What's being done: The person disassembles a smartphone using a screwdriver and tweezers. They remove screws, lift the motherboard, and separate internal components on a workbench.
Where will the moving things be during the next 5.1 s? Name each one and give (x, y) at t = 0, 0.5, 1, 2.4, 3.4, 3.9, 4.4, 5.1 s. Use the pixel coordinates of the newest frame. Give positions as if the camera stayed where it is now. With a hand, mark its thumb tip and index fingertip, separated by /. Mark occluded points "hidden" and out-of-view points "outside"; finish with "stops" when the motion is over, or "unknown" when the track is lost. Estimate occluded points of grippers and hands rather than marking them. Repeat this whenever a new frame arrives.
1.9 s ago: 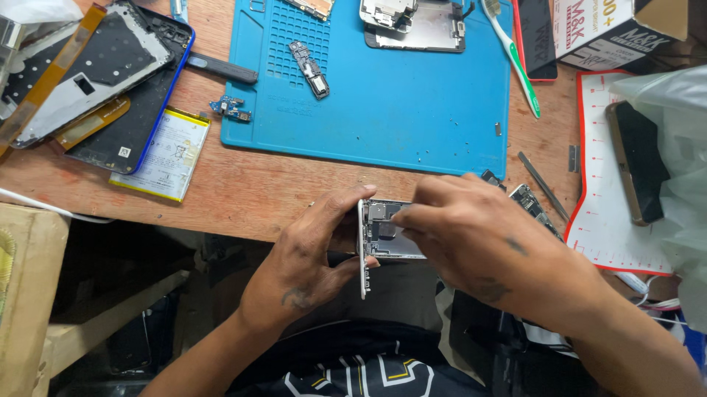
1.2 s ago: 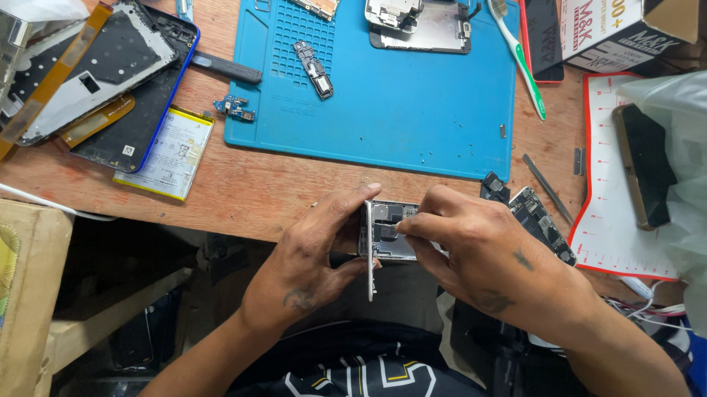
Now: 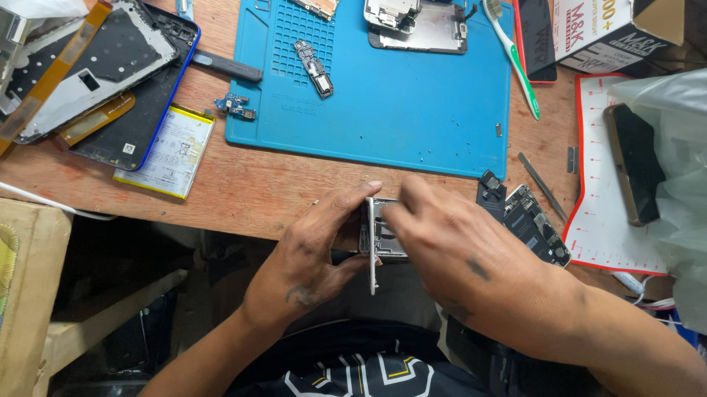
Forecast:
silver precision screwdriver with red cap: hidden (413, 206) hidden hidden (442, 175) hidden hidden (444, 211)
open phone body with empty battery bay: (387, 236) (384, 229) (383, 232) (404, 230) (413, 228) stops
right hand: (429, 265)/(406, 234) (403, 254)/(422, 243) (409, 253)/(415, 243) (415, 235)/(409, 215) (430, 183)/(418, 165) (397, 184)/(378, 143) (404, 180)/(375, 141) (432, 223)/(424, 206)

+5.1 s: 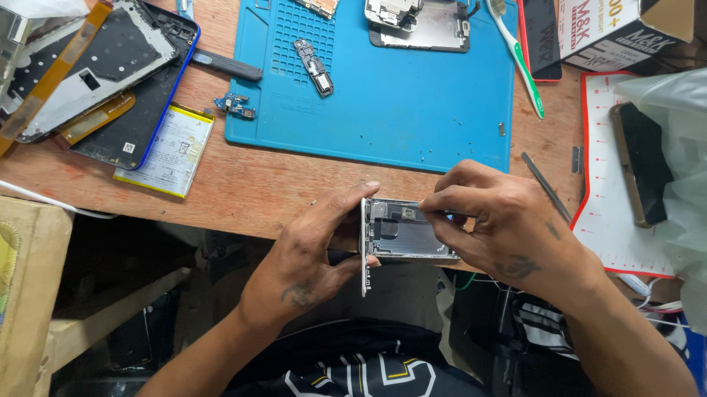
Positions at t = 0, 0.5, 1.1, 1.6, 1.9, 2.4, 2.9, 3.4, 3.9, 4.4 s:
silver precision screwdriver with red cap: (444, 212) hidden hidden (438, 160) (407, 149) (407, 152) (408, 154) (438, 218) (442, 219) hidden
right hand: (432, 224)/(425, 207) (414, 210)/(436, 220) (410, 222)/(432, 222) (433, 174)/(415, 146) (415, 167)/(391, 139) (399, 167)/(382, 134) (415, 164)/(402, 147) (426, 228)/(415, 213) (426, 231)/(414, 213) (434, 249)/(390, 221)

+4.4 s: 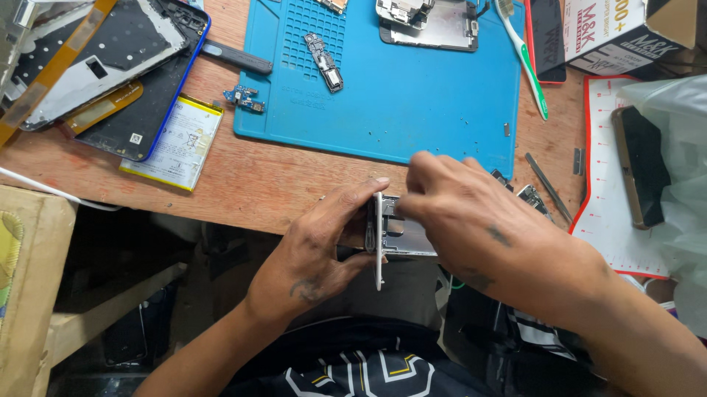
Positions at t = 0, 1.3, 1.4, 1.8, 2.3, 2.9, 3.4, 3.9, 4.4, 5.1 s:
silver precision screwdriver with red cap: hidden (437, 164) (427, 166) (432, 163) (438, 159) (411, 217) (431, 234) (429, 164) (460, 194) (452, 200)
open phone body with empty battery bay: (409, 232) (423, 229) (422, 229) (420, 230) (421, 229) (401, 236) (410, 227) (421, 224) (414, 233) (413, 235)
small silver connector cover plate: (389, 205) (389, 205) (389, 205) (389, 205) (389, 205) hidden hidden (390, 140) stops
right hand: (441, 247)/(399, 219) (430, 175)/(412, 151) (428, 176)/(410, 152) (417, 185)/(389, 141) (438, 172)/(425, 149) (399, 226)/(391, 194) (414, 207)/(414, 191) (408, 158)/(407, 137) (427, 185)/(427, 223) (419, 193)/(417, 229)

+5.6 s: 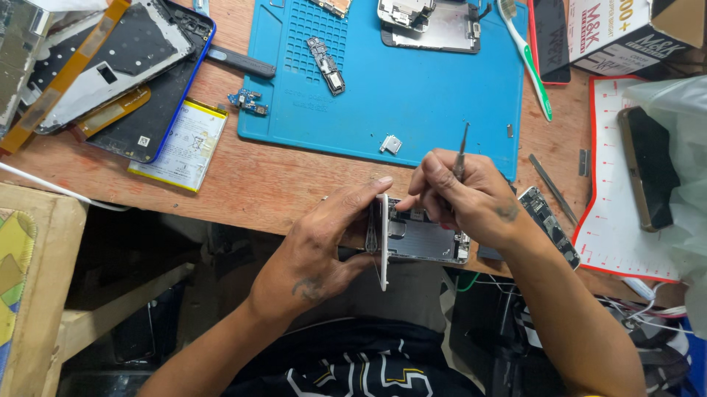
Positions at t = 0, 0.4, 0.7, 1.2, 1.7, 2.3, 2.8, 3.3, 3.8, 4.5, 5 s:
silver precision screwdriver with red cap: (458, 168) (481, 186) (467, 189) (467, 180) (461, 167) (468, 175) (461, 167) (469, 172) (460, 161) (513, 196) (587, 295)
white-framed phone display assembly: (384, 241) (377, 242) (377, 241) (380, 241) (386, 241) (373, 240) (375, 239) (367, 236) (370, 237) (309, 179) (292, 148)
left hand: (388, 268)/(391, 177) (389, 268)/(391, 176) (389, 266)/(391, 176) (388, 266)/(390, 177) (388, 268)/(394, 179) (389, 265)/(390, 178) (391, 266)/(392, 177) (389, 263)/(389, 176) (388, 264)/(389, 177) (368, 243)/(344, 159) (307, 160)/(309, 158)
right hand: (430, 157)/(416, 195) (450, 176)/(433, 213) (438, 181)/(421, 218) (440, 170)/(423, 209) (437, 154)/(421, 190) (444, 166)/(424, 201) (443, 154)/(424, 187) (448, 161)/(425, 195) (438, 149)/(419, 186) (480, 186)/(451, 211) (560, 275)/(523, 277)

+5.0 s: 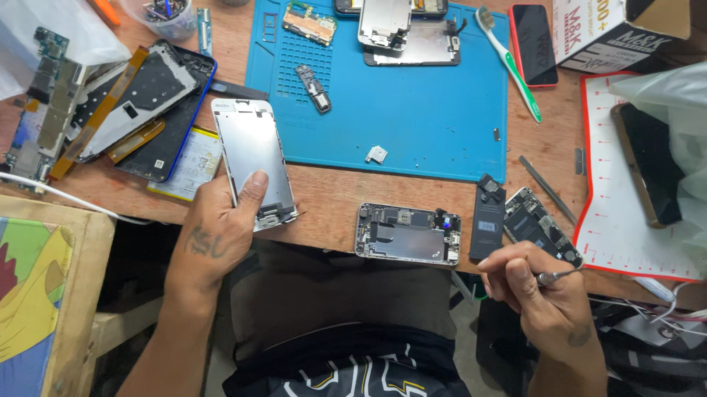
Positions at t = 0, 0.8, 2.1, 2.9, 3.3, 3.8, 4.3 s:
silver precision screwdriver with red cap: (545, 279) (499, 289) (547, 290) (469, 242) (463, 239) (449, 233) (452, 227)
white-framed phone display assembly: (254, 163) (230, 177) (227, 172) stops
open phone body with empty battery bay: (408, 234) (408, 234) (379, 236) (396, 229) stops
left hand: (262, 172)/(271, 171) (250, 214)/(187, 165) (375, 271)/(379, 204) (393, 210)/(388, 206) stops
right hand: (516, 262)/(486, 267) (454, 289)/(465, 252) (552, 313)/(563, 298) (459, 249)/(495, 217) (450, 246)/(485, 218) (431, 239)/(461, 218) (458, 229)/(468, 215)

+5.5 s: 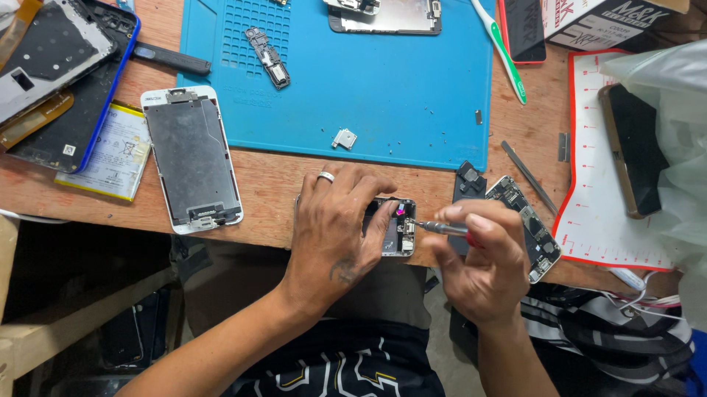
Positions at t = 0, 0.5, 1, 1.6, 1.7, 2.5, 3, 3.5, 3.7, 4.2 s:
silver precision screwdriver with red cap: (451, 229) (489, 243) (514, 243) (513, 243) (513, 243) (512, 246) stops
open phone body with empty battery bay: (390, 228) (357, 229) (394, 231) stops
left hand: (392, 205)/(388, 191) (413, 240)/(413, 220) (382, 165)/(381, 164) (398, 153)/(393, 169) (400, 154)/(392, 171) (388, 140)/(382, 138) (413, 152)/(406, 161) (409, 124)/(402, 120) (408, 140)/(405, 135) (416, 147)/(407, 156)
right hand: (428, 247)/(472, 221) (478, 246)/(547, 227) (504, 244)/(585, 233) (506, 246)/(581, 235) (506, 246)/(580, 237) (505, 247)/(578, 236) (507, 249)/(577, 236) (506, 248)/(573, 238) stops

